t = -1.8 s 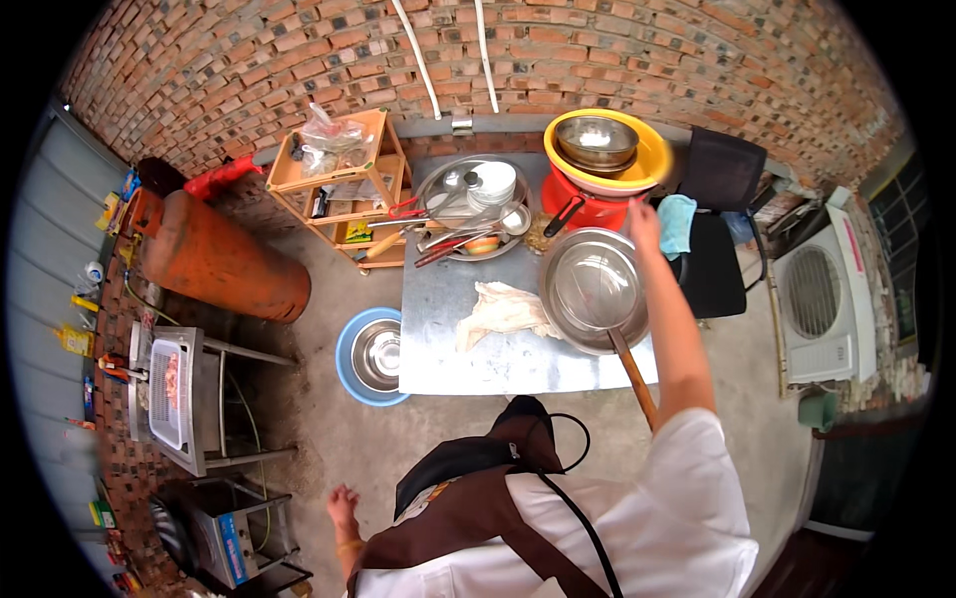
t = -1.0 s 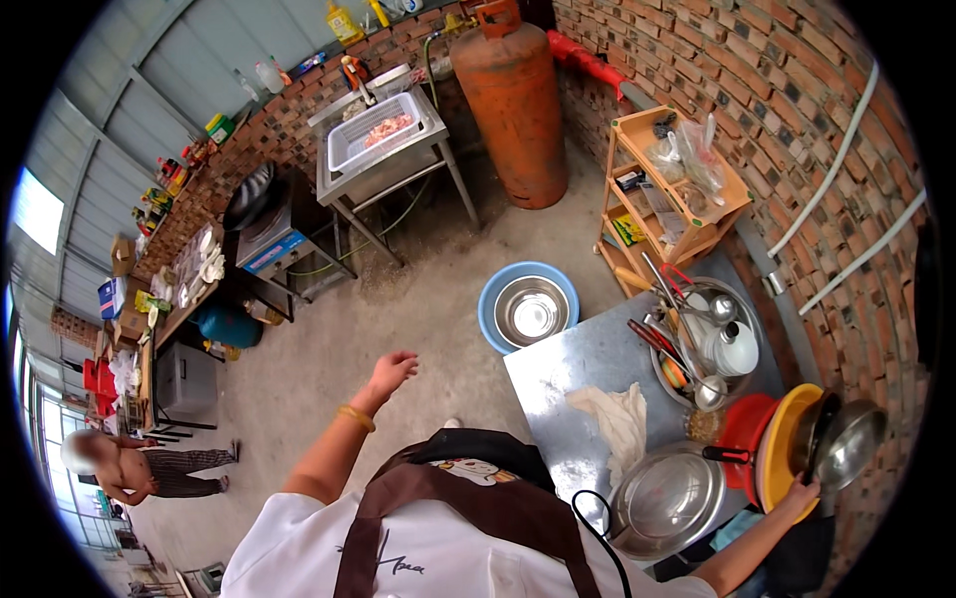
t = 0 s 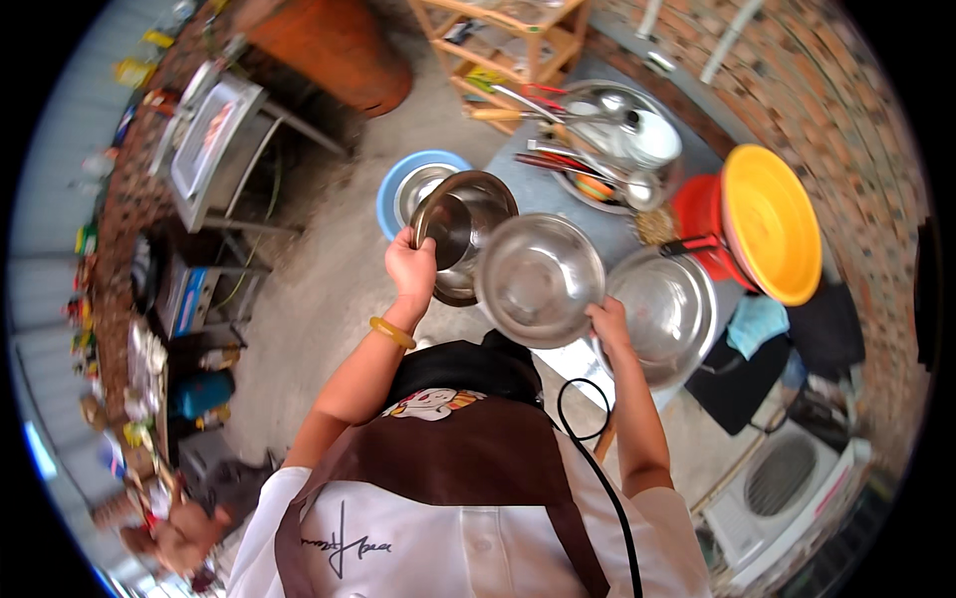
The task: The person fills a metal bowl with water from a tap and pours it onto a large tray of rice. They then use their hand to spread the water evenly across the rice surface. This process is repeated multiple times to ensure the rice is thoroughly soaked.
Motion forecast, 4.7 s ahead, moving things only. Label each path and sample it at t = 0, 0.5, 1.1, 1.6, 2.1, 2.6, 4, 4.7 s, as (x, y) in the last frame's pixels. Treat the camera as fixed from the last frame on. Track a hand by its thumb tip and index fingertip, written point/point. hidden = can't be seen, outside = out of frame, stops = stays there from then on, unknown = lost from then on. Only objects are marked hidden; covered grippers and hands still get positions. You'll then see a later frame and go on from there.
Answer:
large steel bowl: (465, 236) (327, 296) (224, 305) (178, 233) (165, 157) (170, 130) (183, 122) (194, 101)
small steel bowl: (539, 280) (514, 271) (493, 253) hidden hidden hidden hidden hidden
left hand: (426, 241)/(426, 248) (297, 331)/(296, 327) (222, 341)/(226, 336) (176, 273)/(182, 265) (161, 181)/(164, 180) (169, 148)/(172, 148) (175, 149)/(179, 142) (212, 127)/(210, 125)
right hand: (588, 309)/(587, 307) (547, 293)/(555, 290) (511, 262)/(523, 262) (288, 94)/(293, 91) (174, 96)/(180, 89) (154, 101)/(163, 92) (196, 97)/(200, 94) (176, 88)/(179, 90)

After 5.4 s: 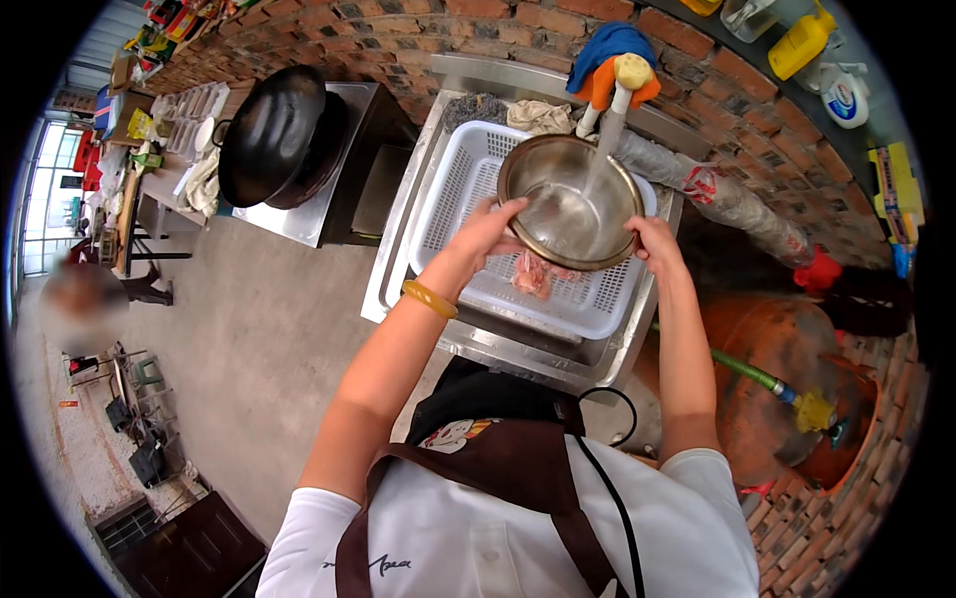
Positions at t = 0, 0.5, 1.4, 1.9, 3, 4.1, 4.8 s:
large steel bowl: (569, 202) (595, 160) (603, 158) (601, 159) (598, 164) (595, 187) (599, 184)
left hand: (519, 202)/(516, 207) (548, 189)/(553, 193) (557, 186)/(560, 189) (556, 190)/(559, 194) (553, 198)/(555, 199) (550, 225)/(556, 223) (554, 220)/(560, 217)
right hand: (629, 222)/(631, 230) (683, 157)/(680, 158) (608, 75)/(617, 56) (613, 72)/(617, 46) (668, 179)/(688, 173) (621, 243)/(614, 238) (625, 242)/(621, 229)

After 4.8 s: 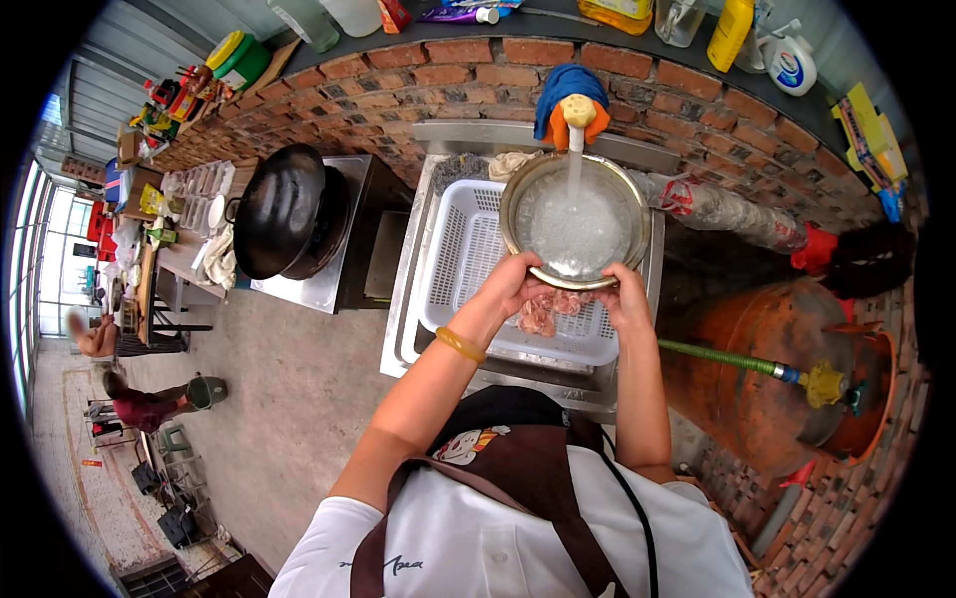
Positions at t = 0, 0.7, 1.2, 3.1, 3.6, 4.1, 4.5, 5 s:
large steel bowl: (575, 220) (578, 212) (574, 213) (569, 218) (568, 217) (562, 219) (542, 247) (435, 320)
left hand: (538, 260)/(546, 256) (541, 251)/(548, 247) (538, 252)/(543, 248) (532, 263)/(536, 258) (533, 264)/(537, 257) (528, 266)/(533, 261) (508, 297)/(513, 285) (411, 379)/(417, 362)
right hand: (608, 268)/(603, 257) (612, 256)/(608, 256) (607, 257)/(604, 256) (599, 134)/(603, 99) (581, 118)/(562, 101) (572, 116)/(578, 104) (562, 105)/(585, 101) (497, 301)/(496, 298)

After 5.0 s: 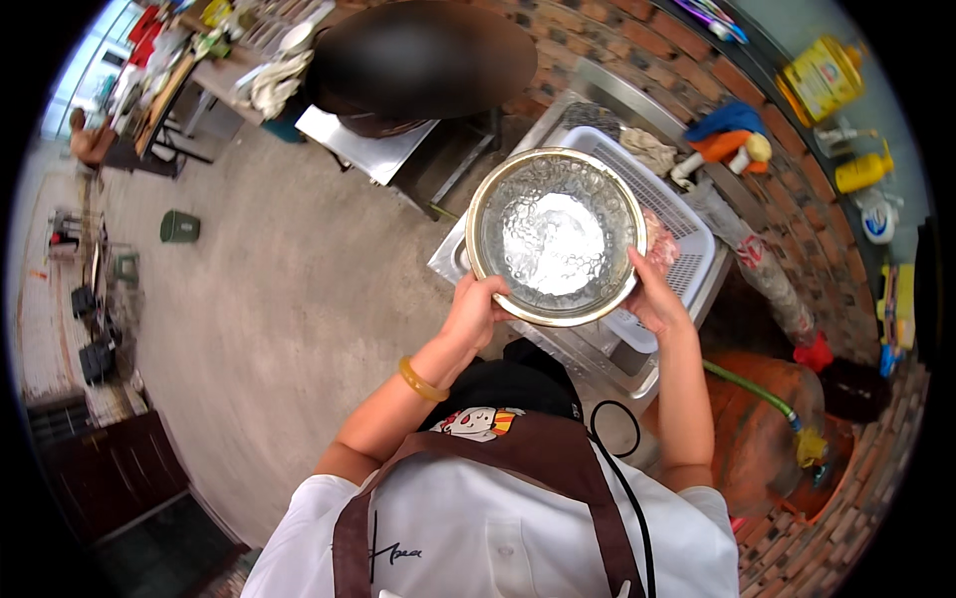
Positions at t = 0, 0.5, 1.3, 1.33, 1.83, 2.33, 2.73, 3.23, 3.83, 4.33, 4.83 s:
large steel bowl: (556, 236) (355, 278) (191, 251) (187, 250) (139, 242) (114, 235) (102, 228) (93, 213) (87, 210) (85, 230) (92, 250)
left hand: (504, 284)/(510, 269) (324, 337)/(334, 320) (199, 376)/(211, 384) (205, 388)/(217, 400) (259, 441)/(262, 448) (172, 394)/(175, 398) (155, 368)/(158, 374) (112, 318)/(116, 320) (117, 289)/(117, 291) (91, 272)/(91, 273) (101, 239)/(102, 235)
right hand: (630, 248)/(614, 246) (422, 299)/(417, 292) (206, 250)/(210, 249) (200, 246)/(205, 246) (144, 240)/(149, 239) (114, 232)/(119, 231) (103, 226)/(106, 226) (93, 211)/(96, 210) (87, 206)/(90, 206) (85, 220)/(87, 222) (91, 240)/(92, 241)

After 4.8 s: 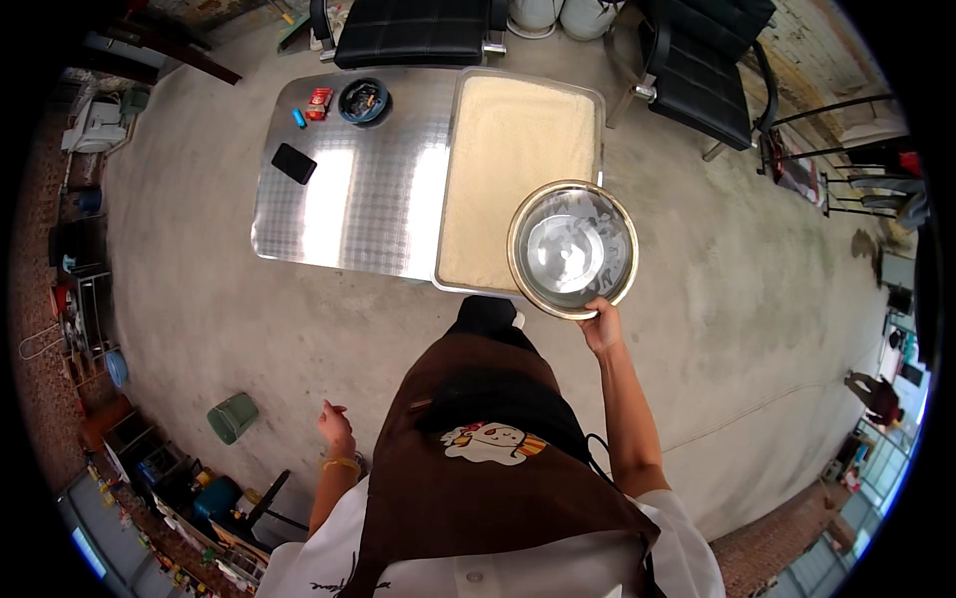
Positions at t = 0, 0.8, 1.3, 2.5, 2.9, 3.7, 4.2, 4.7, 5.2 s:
large steel bowl: (572, 250) (564, 206) (569, 206) (584, 222) (587, 221) (592, 217) (596, 211) (600, 207) (599, 196)
left hand: (326, 402)/(344, 411) (404, 417)/(420, 417) (429, 423)/(442, 420) (422, 416)/(445, 424) (419, 412)/(444, 420) (423, 410)/(447, 417) (426, 406)/(449, 413) stops
right hand: (589, 303)/(586, 293) (594, 244)/(589, 240) (602, 240)/(594, 236) (614, 255)/(610, 248) (616, 252)/(614, 249) (619, 248)/(617, 244) (624, 242)/(623, 232) (626, 237)/(628, 226) (628, 220)/(629, 210)

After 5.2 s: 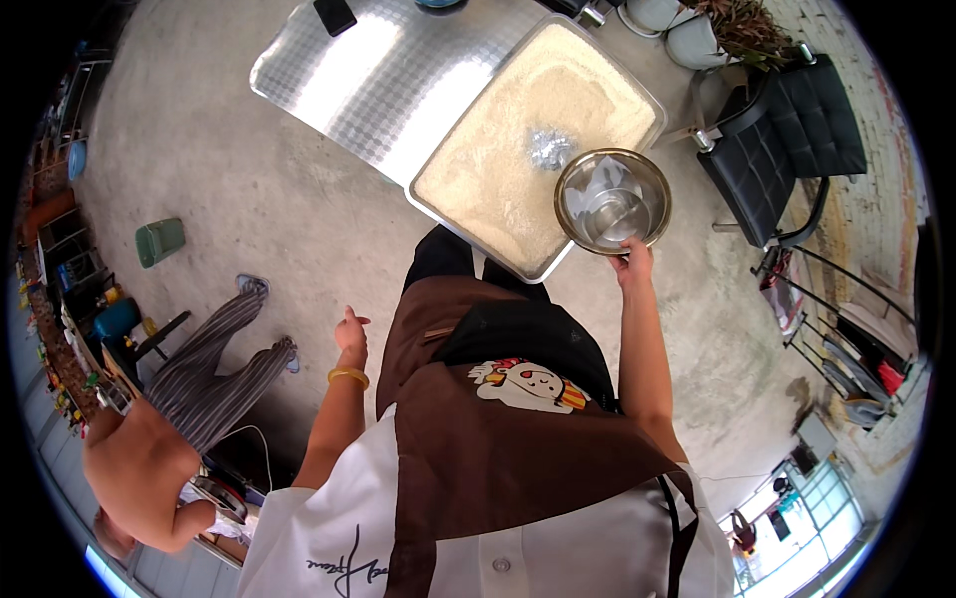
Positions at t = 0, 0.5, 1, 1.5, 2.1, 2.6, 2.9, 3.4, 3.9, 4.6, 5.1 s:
large steel bowl: (612, 202) (613, 190) (616, 182) (617, 173) (619, 162) (622, 155) (621, 150) (619, 150) (552, 166) (332, 255) (311, 291)
left hand: (347, 306)/(365, 322) (347, 307)/(366, 323) (347, 305)/(365, 321) (346, 304)/(366, 320) (343, 300)/(363, 316) (341, 294)/(360, 311) (341, 290)/(359, 306) (351, 260)/(368, 274) (495, 196)/(500, 212) (352, 298)/(358, 296) (329, 326)/(335, 321)
right hand: (625, 240)/(631, 232) (626, 228)/(637, 219) (625, 219)/(641, 211) (627, 211)/(648, 203) (633, 204)/(666, 197) (631, 202)/(672, 188) (629, 202)/(671, 184) (634, 205)/(672, 181) (569, 223)/(574, 208) (558, 168)/(572, 153) (535, 83)/(553, 61)

